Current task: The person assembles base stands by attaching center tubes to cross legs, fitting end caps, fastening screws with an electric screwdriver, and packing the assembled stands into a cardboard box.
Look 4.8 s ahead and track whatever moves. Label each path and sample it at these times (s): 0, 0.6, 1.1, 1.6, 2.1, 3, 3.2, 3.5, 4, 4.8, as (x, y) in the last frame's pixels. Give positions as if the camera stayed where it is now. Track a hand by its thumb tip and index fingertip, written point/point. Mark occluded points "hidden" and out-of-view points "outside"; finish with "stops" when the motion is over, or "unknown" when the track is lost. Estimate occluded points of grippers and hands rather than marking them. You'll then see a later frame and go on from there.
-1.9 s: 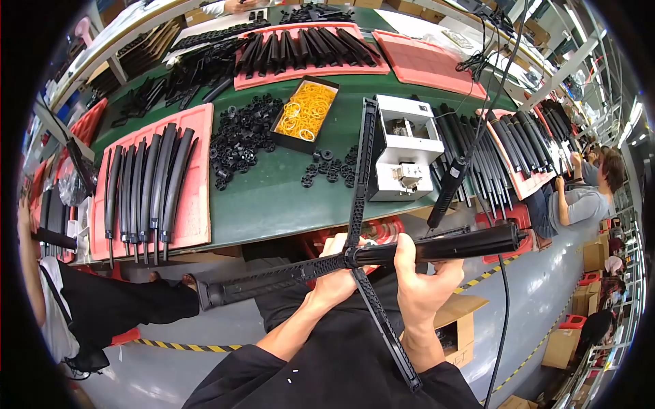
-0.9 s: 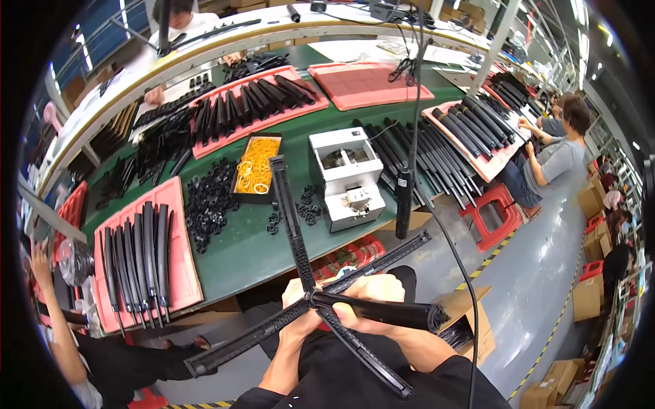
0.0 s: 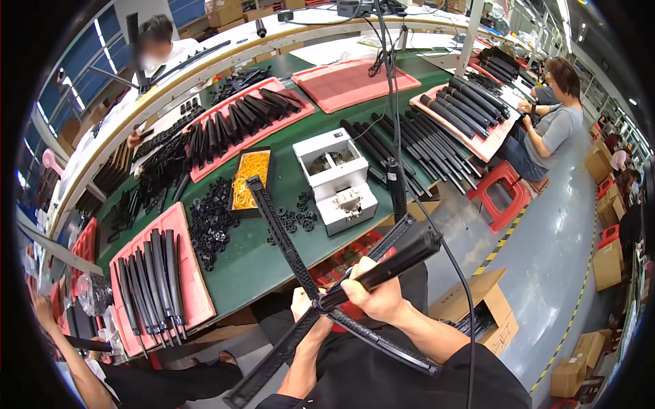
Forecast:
left hand: (334, 299)/(328, 300) (341, 298)/(335, 298) (340, 303)/(339, 298) (348, 295)/(339, 295) (355, 292)/(348, 285) (356, 308)/(350, 299) (357, 307)/(351, 300) (359, 301)/(352, 291) (362, 308)/(357, 292) (358, 307)/(350, 304)
right hand: (342, 285)/(359, 291) (322, 292)/(345, 288) (323, 310)/(322, 298) (348, 332)/(345, 301) (334, 289)/(345, 259) (329, 310)/(334, 280) (342, 276)/(350, 251) (320, 295)/(324, 271) (342, 310)/(343, 276) (359, 320)/(362, 286)

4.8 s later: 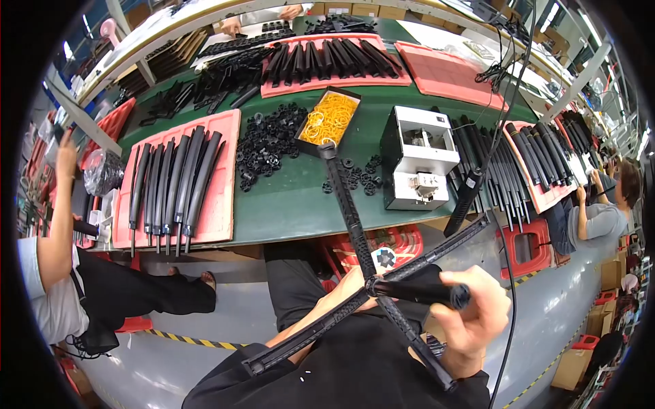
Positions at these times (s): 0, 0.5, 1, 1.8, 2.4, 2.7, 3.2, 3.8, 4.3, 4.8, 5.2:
black folding stand with center tube: (375, 286) (375, 283) (356, 291) (399, 312) (460, 282) (436, 262) (432, 263) (431, 273) (426, 282) (419, 280) (415, 280)
left hand: (386, 291)/(380, 285) (388, 298)/(385, 282) (371, 309)/(371, 264) (354, 338)/(336, 321) (438, 290)/(444, 262) (420, 280)/(423, 255) (429, 270)/(432, 247) (423, 274)/(426, 263) (418, 277)/(416, 270) (415, 274)/(409, 269) (414, 268)/(406, 266)
right hand: (428, 312)/(452, 279) (403, 303)/(410, 280) (372, 309)/(376, 274) (457, 328)/(434, 298) (551, 309)/(550, 296) (478, 260)/(488, 251) (406, 280)/(423, 260) (400, 284)/(417, 259) (401, 285)/(417, 250) (398, 287)/(417, 263) (397, 270)/(413, 268)

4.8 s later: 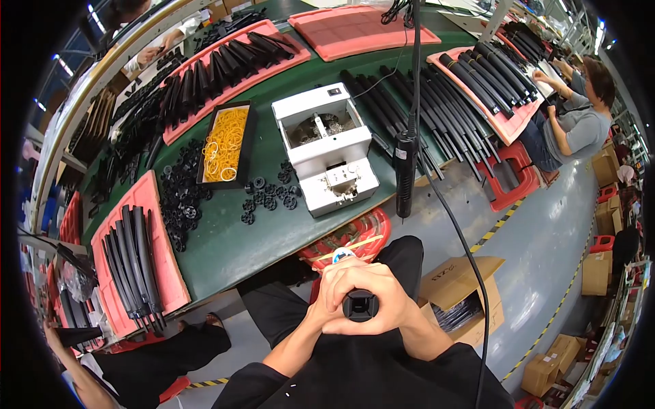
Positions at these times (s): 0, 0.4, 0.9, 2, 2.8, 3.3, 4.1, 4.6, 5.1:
black folding stand with center tube: (359, 304) (358, 302) (356, 276) (348, 311) (349, 311) (344, 308) (338, 307) (337, 301) (335, 297)
round black end cap: hidden hidden hidden hidden (352, 298) (376, 292) (345, 306) (341, 304) (341, 299)
left hand: (371, 278)/(361, 276) (371, 268)/(360, 270) (325, 282)/(325, 278) (270, 255)/(263, 235) (345, 298)/(355, 290) (329, 289)/(358, 286) (343, 314)/(362, 290) (348, 311)/(363, 280) (352, 315)/(364, 280)
right hand: (329, 325)/(337, 301) (323, 307)/(340, 303) (328, 276)/(340, 271) (355, 339)/(391, 245) (343, 306)/(352, 287) (362, 308)/(371, 289) (360, 314)/(344, 300) (356, 308)/(343, 295) (358, 308)/(349, 296)

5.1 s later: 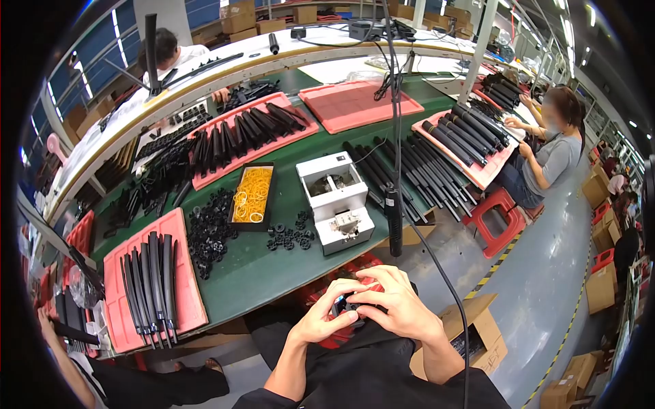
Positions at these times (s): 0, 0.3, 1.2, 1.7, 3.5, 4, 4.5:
black folding stand with center tube: (344, 305) (344, 305) (345, 297) stops
round black end cap: (349, 303) (352, 303) (348, 297) (341, 292) stops
black corded electric screwdriver: (394, 219) (394, 219) (394, 219) (394, 218) (384, 183) (376, 188) (374, 187)
left hand: (358, 318)/(366, 289) (359, 317)/(366, 289) (355, 308)/(358, 291) (350, 301)/(354, 283) (349, 306)/(353, 289) unknown
right hand: (362, 310)/(355, 299) (367, 309)/(355, 298) (361, 299)/(361, 284) (390, 244)/(401, 229) (359, 169)/(361, 164) (347, 175)/(350, 179) (344, 174)/(348, 177)

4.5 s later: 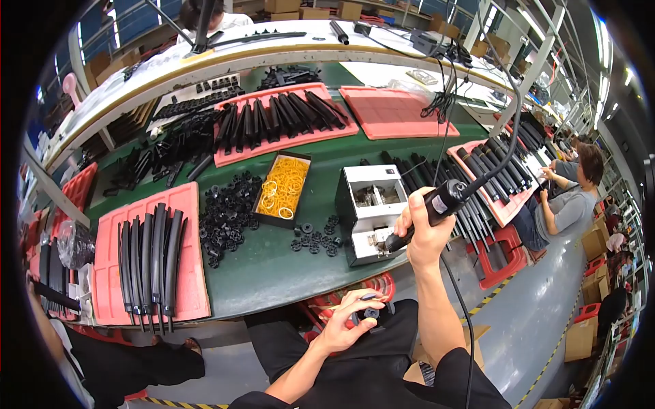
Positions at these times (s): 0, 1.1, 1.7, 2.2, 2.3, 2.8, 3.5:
black corded electric screwdriver: (430, 213) (426, 227) (434, 222) (427, 220) (427, 222) (448, 291) (426, 314)
right hand: (412, 197)/(412, 199) (397, 220)/(406, 214) (414, 210)/(419, 204) (405, 210)/(410, 202) (403, 213)/(409, 206) (440, 291)/(438, 273) (386, 324)/(409, 304)

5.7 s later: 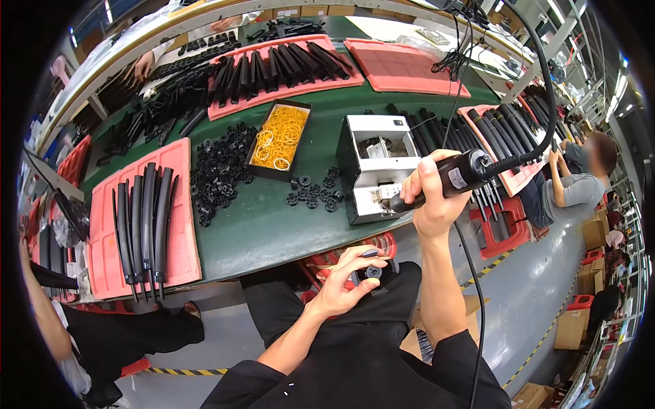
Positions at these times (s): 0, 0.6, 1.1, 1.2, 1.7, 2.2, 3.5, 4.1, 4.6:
black folding stand with center tube: (370, 270) (369, 269) (368, 268) (370, 268) (371, 269) (373, 270) (376, 272) (372, 270) (342, 282)
black corded electric screwdriver: (443, 181) (446, 183) (449, 185) (449, 185) (442, 180) (485, 263) (510, 304) (443, 219) (459, 210)

